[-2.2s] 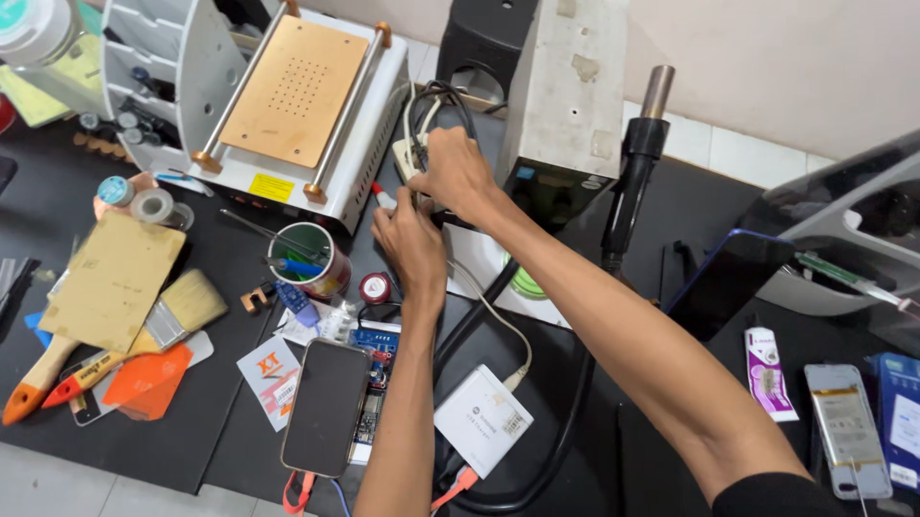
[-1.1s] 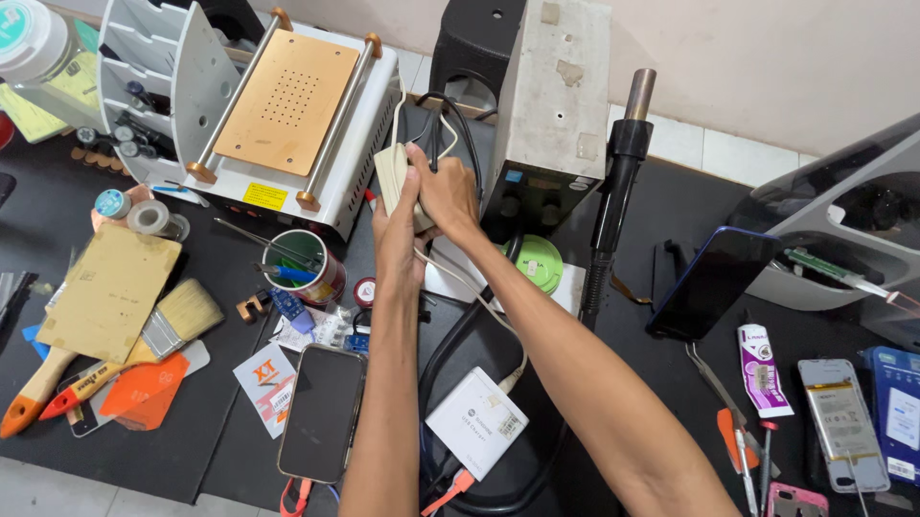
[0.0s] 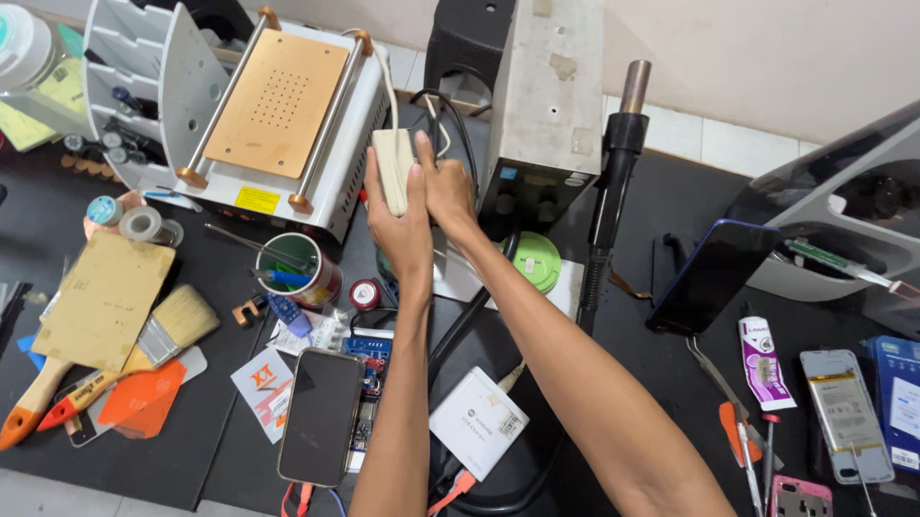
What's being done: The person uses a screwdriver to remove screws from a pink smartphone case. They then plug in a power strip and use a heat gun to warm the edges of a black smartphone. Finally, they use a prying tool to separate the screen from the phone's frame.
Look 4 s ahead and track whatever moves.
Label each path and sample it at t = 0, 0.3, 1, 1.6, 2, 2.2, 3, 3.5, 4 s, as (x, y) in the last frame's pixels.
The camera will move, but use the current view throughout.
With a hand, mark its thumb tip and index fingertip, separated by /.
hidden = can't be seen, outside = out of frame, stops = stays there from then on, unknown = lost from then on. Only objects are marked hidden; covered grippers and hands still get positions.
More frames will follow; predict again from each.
cream power strip: (394, 169) (407, 169) (389, 174) (390, 175) (384, 168) (384, 171) (397, 181) stops
left hand: (413, 170)/(371, 152) (422, 175)/(416, 175) (416, 166)/(403, 174) (412, 168)/(406, 173) (406, 162)/(399, 166) (406, 161)/(397, 161) (388, 165)/(384, 188) (390, 171)/(388, 177) (374, 167)/(391, 174)
right hand: (418, 137)/(429, 187) (418, 127)/(439, 182) (415, 135)/(436, 186) (419, 131)/(436, 178) (414, 122)/(432, 169) (416, 117)/(436, 168) (435, 137)/(430, 135) (460, 199)/(452, 174) (431, 169)/(425, 137)

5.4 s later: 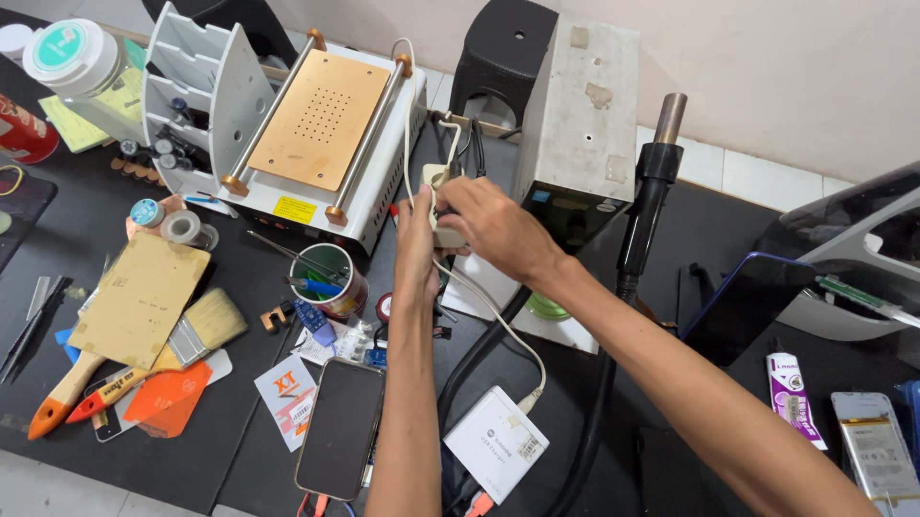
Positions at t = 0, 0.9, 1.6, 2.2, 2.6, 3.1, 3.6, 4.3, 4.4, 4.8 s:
cream power strip: (440, 205) (434, 200) (440, 203) (441, 203) (444, 206) (443, 200) (443, 194) (442, 186) stops
black power plug: (447, 214) (452, 218) (451, 217) (455, 216) (455, 216) (455, 216) (455, 216) (464, 212) stops
left hand: (420, 190)/(434, 198) (451, 194)/(446, 189) (422, 188)/(440, 194) (420, 189)/(433, 203) (423, 188)/(434, 204) (426, 187)/(433, 204) (428, 186)/(441, 188) (454, 192)/(445, 175) (456, 195)/(444, 174) (446, 190)/(438, 172)
right hand: (440, 225)/(443, 204) (459, 135)/(432, 183) (428, 146)/(449, 180) (471, 127)/(456, 169) (489, 119)/(458, 174) (485, 119)/(461, 171) (491, 120)/(465, 173) (505, 117)/(471, 159) (507, 113)/(470, 151) (470, 120)/(432, 162)

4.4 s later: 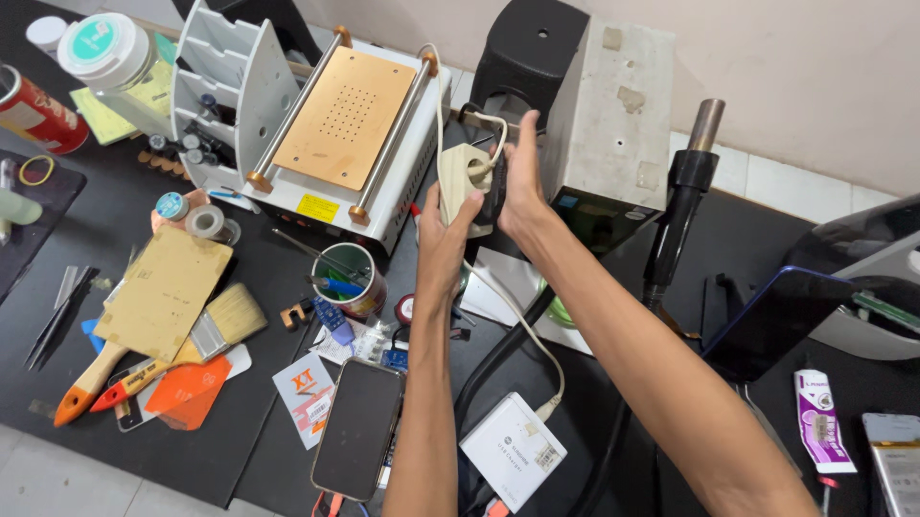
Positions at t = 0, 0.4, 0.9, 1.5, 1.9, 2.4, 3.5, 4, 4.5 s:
cream power strip: (463, 185) (458, 182) (467, 190) (457, 203) (455, 199) (454, 204) (448, 199) (451, 215) (452, 221)
black power plug: (486, 210) (486, 213) (484, 215) (472, 229) (471, 226) (457, 230) stops
left hand: (476, 196)/(465, 175) (466, 191)/(458, 172) (457, 191)/(458, 175) (454, 191)/(463, 189) (451, 190)/(460, 196) (451, 204)/(437, 202) (460, 210)/(417, 187) (477, 207)/(429, 179) (752, 327)/(743, 368)
right hand: (530, 116)/(491, 153) (493, 122)/(453, 162) (493, 125)/(458, 169) (458, 149)/(457, 193) (464, 138)/(458, 195) (499, 288)/(513, 238) (609, 249)/(581, 192) (729, 448)/(735, 452) outside

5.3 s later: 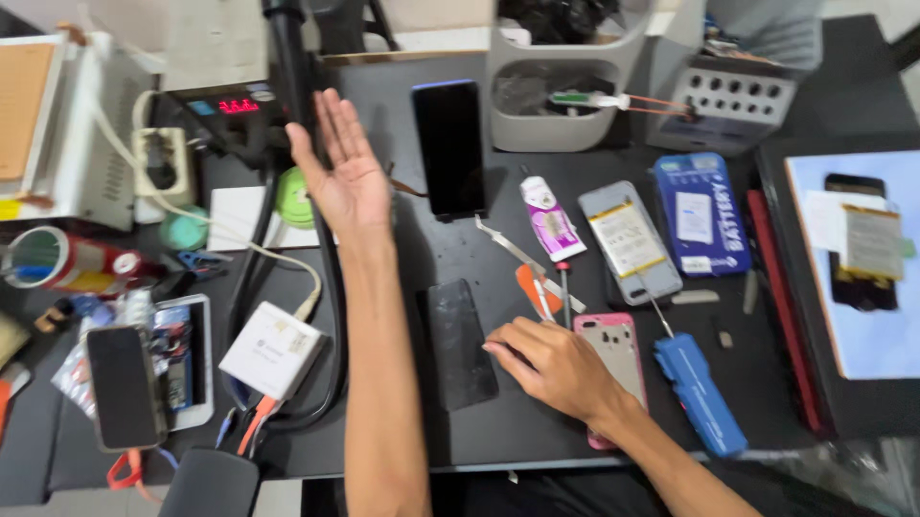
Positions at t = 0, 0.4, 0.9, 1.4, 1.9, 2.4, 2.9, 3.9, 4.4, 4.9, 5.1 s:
black heat gun with hose: (292, 57) (306, 116) (463, 166) (479, 161) (450, 152) (444, 149) (400, 155) (366, 162) (370, 154) (380, 177) (435, 199)
white USB charger box: (273, 352) (273, 352) (273, 352) (273, 352) (279, 338) (194, 330) (144, 351) outside (59, 364) (58, 376) (58, 376)
left hand: (287, 134)/(309, 103) (271, 171)/(284, 162) (425, 227)/(439, 189) (523, 434)/(520, 380) (334, 369)/(286, 298) (252, 343)/(153, 288) (203, 355)/(115, 314) (59, 392)/outside (110, 380)/(31, 329) (150, 413)/(119, 349) outside/(259, 458)
right hand: (492, 353)/(498, 346) (491, 349)/(493, 342) (518, 297)/(489, 270) (477, 184)/(461, 182) (447, 169)/(432, 169) (445, 165)/(428, 162) (398, 166)/(386, 169) (359, 170)/(350, 173) (369, 165)/(354, 169) (423, 224)/(366, 208) (482, 267)/(417, 226)

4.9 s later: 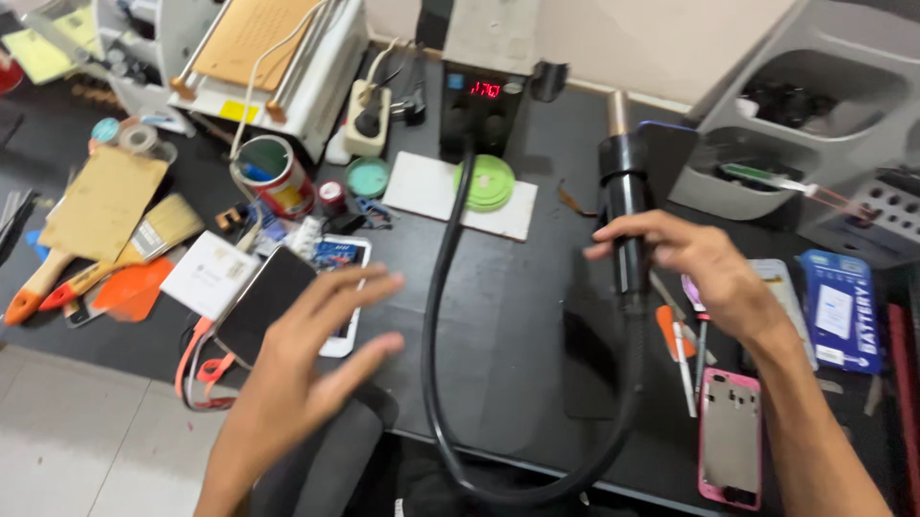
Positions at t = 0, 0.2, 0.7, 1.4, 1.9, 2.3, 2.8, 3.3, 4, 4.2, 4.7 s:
black heat gun with hose: (627, 208) (669, 244) (715, 296) (644, 246) (609, 241) (487, 175) (434, 156) (398, 141) (435, 150) (405, 143) (419, 147)
round green container: (484, 182) (484, 182) (484, 182) (484, 182) (484, 182) (484, 182) (484, 182) (563, 183) (579, 164) stops
white rectangular tile: (460, 195) (460, 195) (460, 195) (460, 195) (460, 195) (460, 195) (460, 195) (460, 195) (488, 205) (502, 234) (537, 296)
black smartphone screen: (592, 359) (592, 359) (592, 359) (592, 359) (583, 372) (586, 381) (592, 389) stops
left hand: (396, 347)/(394, 282) (491, 496)/(511, 425) (623, 445)/(626, 344) (697, 224)/(674, 229) (652, 191)/(622, 227) (526, 107)/(491, 159) (478, 96)/(443, 144) (429, 81)/(407, 135) (469, 88)/(444, 140) (430, 68)/(410, 124) (455, 77)/(428, 145)
right hand: (653, 262)/(606, 231) (688, 319)/(646, 262) (677, 319)/(714, 304) (654, 393)/(675, 364) (606, 436)/(627, 366) (606, 440)/(621, 374) (540, 281)/(560, 228) (539, 206)/(570, 159) (500, 254)/(524, 188) (518, 285)/(539, 220) (599, 375)/(612, 316)

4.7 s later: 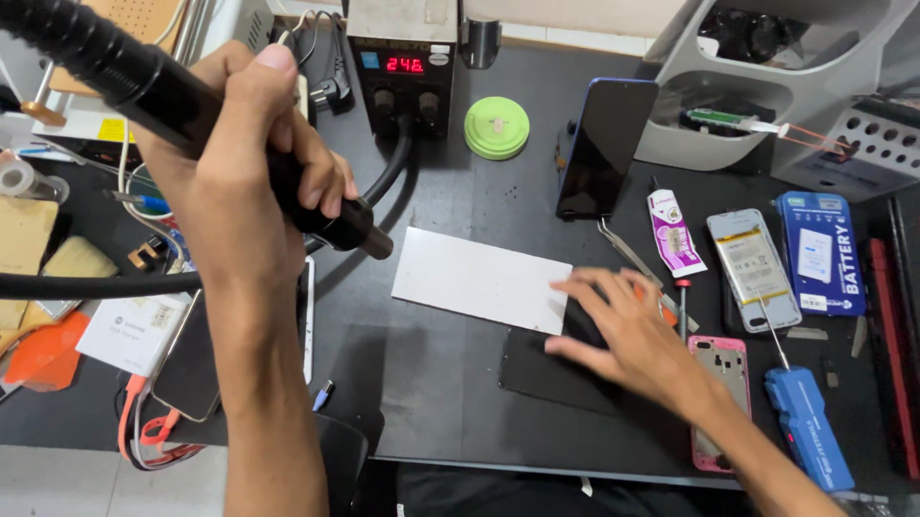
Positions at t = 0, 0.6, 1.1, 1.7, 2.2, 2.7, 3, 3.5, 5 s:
black heat gun with hose: (252, 158) (259, 168) (241, 152) (231, 154) (247, 153) (255, 151) (257, 157) (279, 148) (229, 126)
white rectangular tile: (482, 280) (482, 280) (482, 280) (561, 282) (506, 396) (503, 321) (512, 325) (508, 360) (508, 360)
black smartphone screen: (561, 371) (522, 334) (488, 283) (576, 265) (509, 391) (506, 319) (515, 319) (513, 354) (513, 354)
left hand: (272, 60)/(266, 153) (267, 70)/(263, 156) (257, 52)/(257, 149) (231, 40)/(239, 140) (242, 42)/(249, 138) (259, 46)/(264, 142) (265, 51)/(264, 147) (292, 65)/(286, 143) (241, 27)/(243, 111)
right hand: (554, 351)/(558, 288) (543, 377)/(550, 317) (495, 333)/(496, 253) (574, 327)/(575, 259) (525, 445)/(508, 382) (519, 371)/(502, 313) (529, 374)/(515, 314) (523, 341)/(524, 288) (417, 260)/(413, 251)

